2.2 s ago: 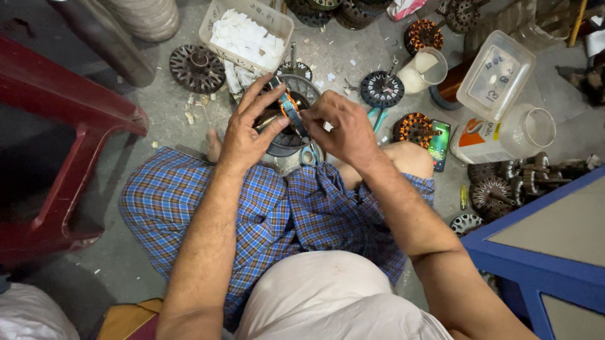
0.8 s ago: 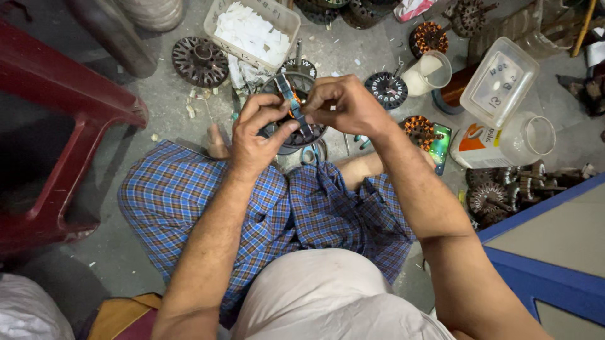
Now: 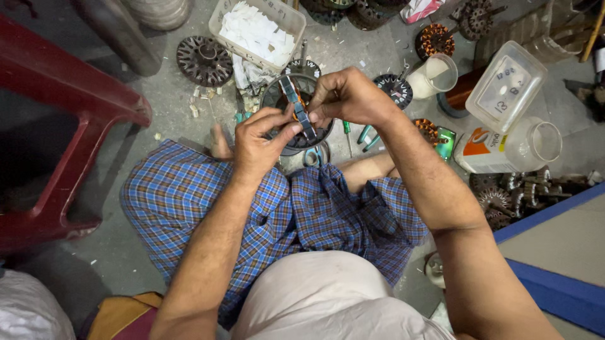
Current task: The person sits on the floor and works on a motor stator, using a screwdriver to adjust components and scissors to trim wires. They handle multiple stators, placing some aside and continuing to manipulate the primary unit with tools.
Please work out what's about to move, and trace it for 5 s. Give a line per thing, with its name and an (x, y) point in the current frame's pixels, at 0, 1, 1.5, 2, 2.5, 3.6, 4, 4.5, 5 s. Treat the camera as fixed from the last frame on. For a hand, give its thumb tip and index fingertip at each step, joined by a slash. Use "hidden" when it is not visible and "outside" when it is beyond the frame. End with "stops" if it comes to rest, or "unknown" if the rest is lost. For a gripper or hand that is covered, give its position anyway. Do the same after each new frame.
green-handled screwdriver: (347, 132) (347, 132) (346, 122) (353, 112) (388, 122) (377, 115) (382, 128) (379, 137) (385, 129)
left hand: (299, 127)/(292, 112) (284, 125)/(281, 107) (312, 140)/(278, 68) (319, 145)/(296, 79) (302, 130)/(299, 84) (304, 128)/(303, 91) (302, 129)/(300, 89) (301, 129)/(300, 90) (313, 140)/(294, 105)
right hand: (312, 115)/(315, 110) (314, 110)/(320, 104) (346, 134)/(353, 124) (345, 125)/(349, 116) (344, 126)/(371, 114) (328, 122)/(352, 109) (332, 125)/(358, 119) (325, 128)/(348, 122) (331, 121)/(354, 115)

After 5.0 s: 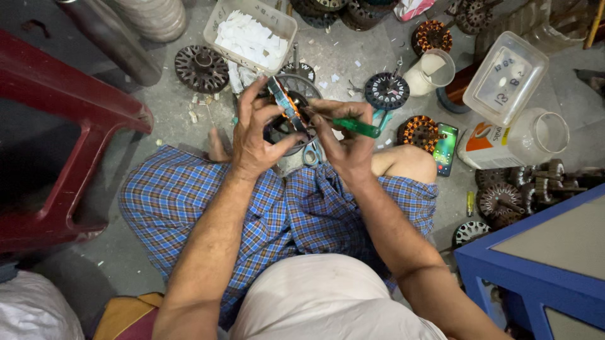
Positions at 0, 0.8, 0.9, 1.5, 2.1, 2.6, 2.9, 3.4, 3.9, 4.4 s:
green-handled screwdriver: (348, 124) (326, 109) (335, 108) (335, 89) (332, 101) (357, 99) (332, 136) stops
small white insulation piece: hidden hidden hidden hidden hidden hidden hidden hidden (353, 81) (317, 163)
left hand: (304, 138)/(280, 104) (300, 138)/(284, 121) (299, 138)/(285, 121) (302, 137)/(285, 122) (301, 136)/(287, 122) (309, 141)/(276, 94) (311, 143)/(276, 82) (310, 151)/(284, 79) (277, 114)/(261, 81) (315, 168)/(311, 155)
right hand: (317, 118)/(339, 111) (303, 112)/(314, 99) (303, 112)/(317, 99) (307, 105)/(321, 71) (302, 109)/(315, 94) (349, 125)/(358, 99) (341, 122)/(347, 114) (341, 86)/(340, 82) (344, 78)/(347, 75) (325, 168)/(320, 158)

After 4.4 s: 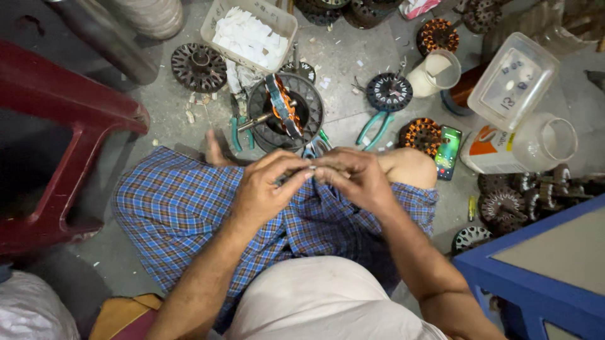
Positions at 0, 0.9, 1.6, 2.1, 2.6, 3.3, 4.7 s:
small white insulation piece: (312, 168) (307, 165) (300, 117) (297, 120) hidden hidden (290, 115)
left hand: (310, 174)/(306, 161) (300, 168)/(297, 161) (286, 130)/(281, 83) (285, 128)/(282, 87) (285, 125)/(283, 91) (286, 125)/(283, 91) (279, 124)/(271, 107)
right hand: (320, 173)/(316, 163) (313, 170)/(312, 155) (305, 124)/(308, 117) (303, 125)/(304, 118) (305, 127)/(305, 119) (303, 128)/(303, 119) (297, 116)/(296, 111)

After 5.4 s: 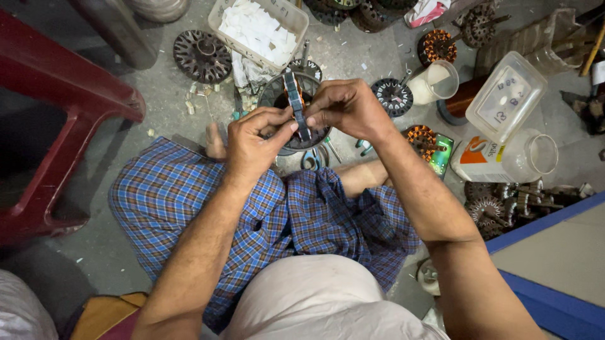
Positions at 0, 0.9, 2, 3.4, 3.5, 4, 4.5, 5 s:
copper-wound motor stator: (297, 105) (299, 107) (304, 117) (325, 113) (323, 112) (315, 111) (301, 112) (311, 111)
green-handled screwdriver: (332, 148) (332, 148) (317, 137) stops
left hand: (294, 124)/(290, 112) (289, 124)/(282, 116) (267, 117)/(253, 97) (335, 149)/(331, 72) (333, 147)/(330, 73) (329, 150)/(323, 74) (321, 152)/(306, 75) (334, 150)/(321, 72)
right hand: (308, 120)/(307, 114) (309, 124)/(311, 115) (316, 145)/(323, 136) (309, 143)/(315, 136) stops

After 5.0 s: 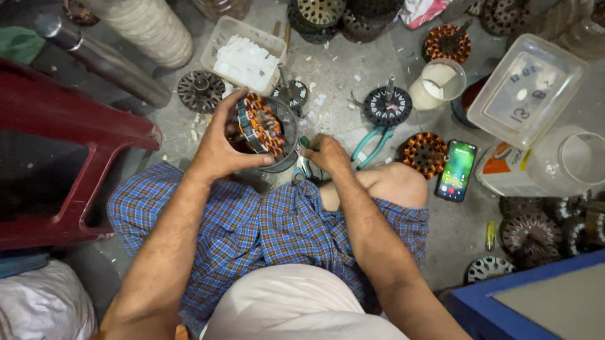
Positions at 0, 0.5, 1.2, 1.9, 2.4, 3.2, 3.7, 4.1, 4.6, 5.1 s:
copper-wound motor stator: (260, 125) (332, 66) (335, 61) (330, 69) stops
copper-wound motor stator: (423, 154) (423, 154) (423, 154) (436, 153) (431, 158) (285, 123) (262, 131) (259, 128) (264, 124) (267, 122)
green-handled screwdriver: (305, 143) hidden hidden hidden hidden hidden hidden hidden (319, 154) (319, 154)
left hand: (272, 162)/(247, 87) (338, 107)/(341, 20) (329, 88)/(353, 46) (456, 171)/(465, 153) (447, 149)/(445, 143) (290, 113)/(287, 96) (253, 119)/(236, 114) (244, 151)/(224, 131) (230, 143)/(224, 139) (228, 142)/(224, 136)
right hand: (304, 152)/(313, 147) (301, 152)/(311, 147) (301, 153)/(313, 140) (300, 155)/(311, 144) (301, 155)/(310, 149) (299, 156)/(311, 147) (299, 152)/(309, 146) (298, 153)/(307, 147) (273, 120)/(283, 106) (226, 130)/(217, 117)

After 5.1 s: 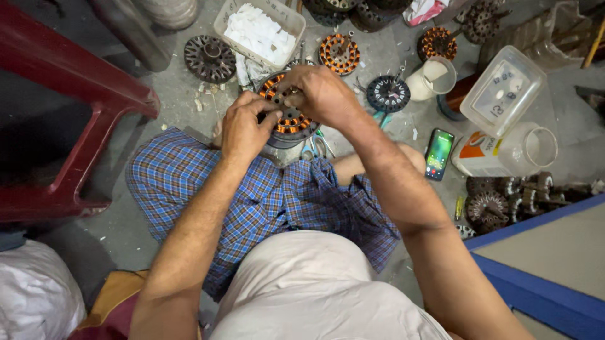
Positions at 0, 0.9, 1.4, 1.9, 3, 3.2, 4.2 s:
copper-wound motor stator: (286, 105) (302, 112) stops
blue-handled scissors: (311, 147) (311, 147) (319, 152) (341, 152) (389, 115) (387, 112) (337, 125)
left hand: (279, 115)/(275, 109) (296, 89)/(295, 87) (317, 57)/(316, 55) (326, 57)/(325, 53) (339, 57)/(337, 54) stops
right hand: (288, 102)/(282, 88) (354, 71)/(358, 60) (321, 152)/(326, 137) (344, 151)/(341, 136) (383, 153)/(392, 103) (383, 149)/(386, 102) (345, 141)/(340, 122)

